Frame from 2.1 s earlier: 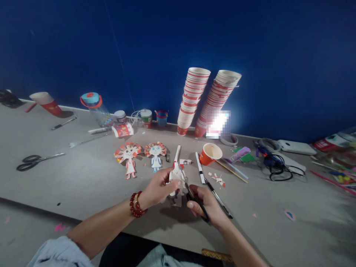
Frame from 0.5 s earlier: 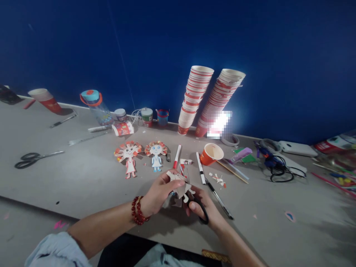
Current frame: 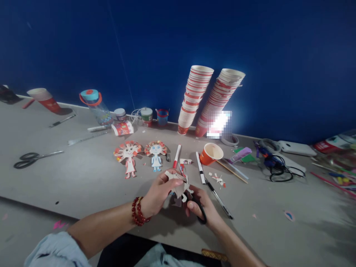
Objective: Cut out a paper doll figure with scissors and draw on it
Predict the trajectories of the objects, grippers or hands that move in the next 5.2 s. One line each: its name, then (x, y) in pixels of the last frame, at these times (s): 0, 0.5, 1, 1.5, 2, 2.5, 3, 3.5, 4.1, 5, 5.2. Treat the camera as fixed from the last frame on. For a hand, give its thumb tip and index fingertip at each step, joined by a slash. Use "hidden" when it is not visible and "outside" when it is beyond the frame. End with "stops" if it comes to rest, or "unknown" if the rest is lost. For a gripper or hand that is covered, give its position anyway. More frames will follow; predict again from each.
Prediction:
black-handled scissors: (191, 195) (189, 194) (189, 194) (190, 194) (190, 193) (190, 192) (191, 192) (194, 188) (189, 193) stops
right hand: (189, 204)/(184, 200) (185, 202)/(185, 200) (185, 201)/(184, 202) (185, 201)/(185, 202) (184, 199)/(185, 201) (185, 200)/(183, 199) (187, 201)/(179, 189) (189, 195)/(185, 190) (181, 202)/(189, 202) stops

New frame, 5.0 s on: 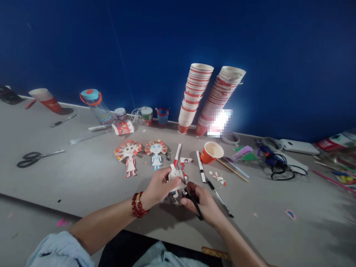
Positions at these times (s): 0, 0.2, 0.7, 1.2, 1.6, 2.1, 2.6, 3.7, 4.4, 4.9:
left hand: (182, 178)/(179, 182) (182, 178)/(178, 182) (182, 177)/(175, 183) (180, 176)/(174, 182) (180, 176)/(171, 182) (181, 175)/(172, 182) (181, 175)/(170, 182) (181, 176)/(172, 182) (180, 175)/(170, 181) (182, 176)/(175, 183)

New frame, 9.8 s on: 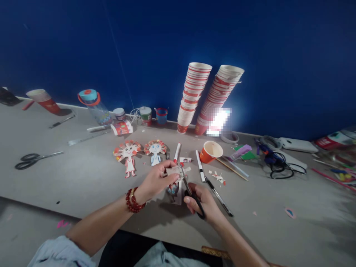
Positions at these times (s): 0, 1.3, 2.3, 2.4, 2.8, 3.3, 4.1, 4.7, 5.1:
black-handled scissors: (187, 188) (186, 190) (187, 191) (195, 186) (196, 186) (201, 182) (217, 178) (214, 179) (212, 178)
white paper doll cutout: (176, 172) (176, 166) (179, 159) (181, 156) hidden hidden (194, 170) (193, 178) (192, 178)
left hand: (181, 175)/(178, 171) (176, 165)/(173, 166) (170, 161)/(167, 162) (170, 161)/(167, 162) (171, 164)/(171, 162) (159, 159)/(170, 150) (188, 170)/(180, 178) (190, 175)/(182, 181) (190, 176)/(183, 183)
right hand: (183, 198)/(190, 199) (181, 199)/(192, 199) (184, 202)/(190, 199) (190, 197)/(191, 195) (191, 194)/(191, 194) (193, 190)/(197, 192) (205, 181)/(204, 177) (197, 181)/(204, 177) (195, 182)/(204, 179)

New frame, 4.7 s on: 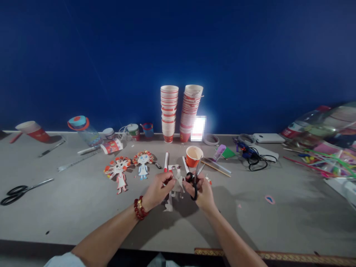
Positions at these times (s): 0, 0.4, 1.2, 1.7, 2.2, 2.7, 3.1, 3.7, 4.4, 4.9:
black-handled scissors: (195, 179) (194, 179) (195, 180) (195, 180) (190, 184) (196, 179) (190, 181) (179, 191) stops
white paper doll cutout: (178, 182) (177, 182) (177, 184) (177, 184) (176, 184) (178, 184) (171, 173) (167, 170) stops
left hand: (175, 179)/(169, 187) (175, 181)/(169, 188) (175, 185)/(174, 182) (175, 184)/(175, 178) (173, 176)/(173, 171) (177, 182)/(176, 178) (169, 173)/(167, 175) (164, 170)/(161, 172) stops
right hand: (181, 184)/(188, 179) (179, 185)/(188, 181) (183, 183)/(190, 176) (182, 185)/(188, 178) (177, 192)/(183, 182) (184, 182)/(189, 179) (182, 184)/(185, 185) (175, 197)/(180, 200) (175, 198)/(184, 201) (176, 198)/(182, 202)

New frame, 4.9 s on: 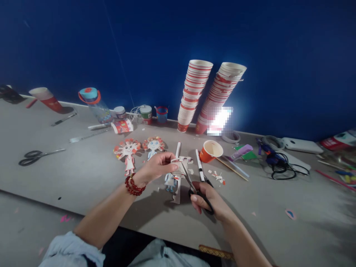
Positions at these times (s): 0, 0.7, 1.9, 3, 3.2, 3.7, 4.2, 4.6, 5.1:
white paper doll cutout: (183, 165) (183, 164) (181, 167) (180, 172) (180, 172) (179, 172) (187, 163) (187, 165) (183, 167)
left hand: (180, 166)/(174, 167) (180, 164)/(175, 166) (177, 161)/(175, 164) (178, 163)/(175, 165) (177, 163)/(174, 166) (178, 163)/(173, 167) (182, 165)/(179, 170) (184, 168)/(181, 173) (184, 170)/(182, 174)
right hand: (190, 196)/(194, 199) (190, 195)/(196, 199) (187, 199)/(199, 197) (186, 202)/(200, 198) (186, 203)/(200, 199) (186, 203)/(197, 200) (190, 194)/(200, 195) (190, 194)/(198, 195) (188, 194)/(196, 194)

